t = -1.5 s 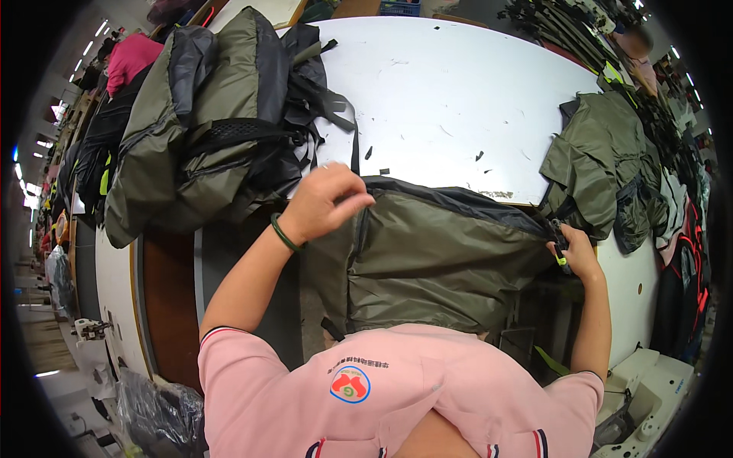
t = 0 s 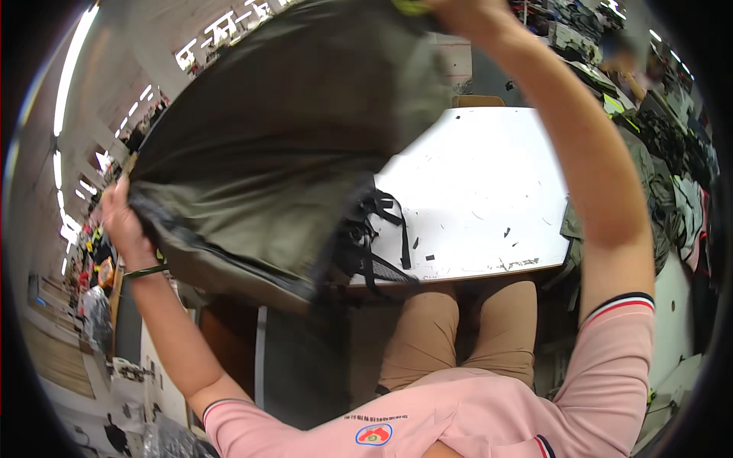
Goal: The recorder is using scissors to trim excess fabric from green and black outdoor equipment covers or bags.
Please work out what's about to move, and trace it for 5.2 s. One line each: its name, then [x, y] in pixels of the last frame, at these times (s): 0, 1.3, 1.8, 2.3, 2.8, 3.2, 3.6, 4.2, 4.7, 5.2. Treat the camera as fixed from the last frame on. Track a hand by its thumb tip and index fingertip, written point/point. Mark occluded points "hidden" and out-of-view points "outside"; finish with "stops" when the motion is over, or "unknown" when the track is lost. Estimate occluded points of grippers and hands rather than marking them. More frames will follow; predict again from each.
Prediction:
olive green and black bag: [286, 155] [294, 204] stops
olive green and black bag: hidden [600, 209] [519, 261] [520, 296] [480, 319] [478, 316] [478, 316] [486, 315] [482, 316] [479, 317]
black-handled scissors: [412, 6] [535, 241] [559, 340] [601, 299] [555, 271] [576, 278] [573, 271] [579, 294] [578, 296] [575, 298]
left hand: [120, 173]/[124, 190] [433, 192]/[434, 186] [495, 228]/[480, 189] [416, 254]/[403, 254] [428, 271]/[427, 255] [421, 261]/[415, 258] [471, 264]/[472, 249] [545, 306]/[544, 303] stops
right hand: outside [547, 255]/[551, 248] [555, 355]/[561, 342] [602, 310]/[608, 301] [558, 286]/[565, 276] [561, 288]/[569, 285] [557, 291]/[566, 285] [574, 317]/[596, 300] [585, 318]/[602, 292] [584, 317]/[599, 292]

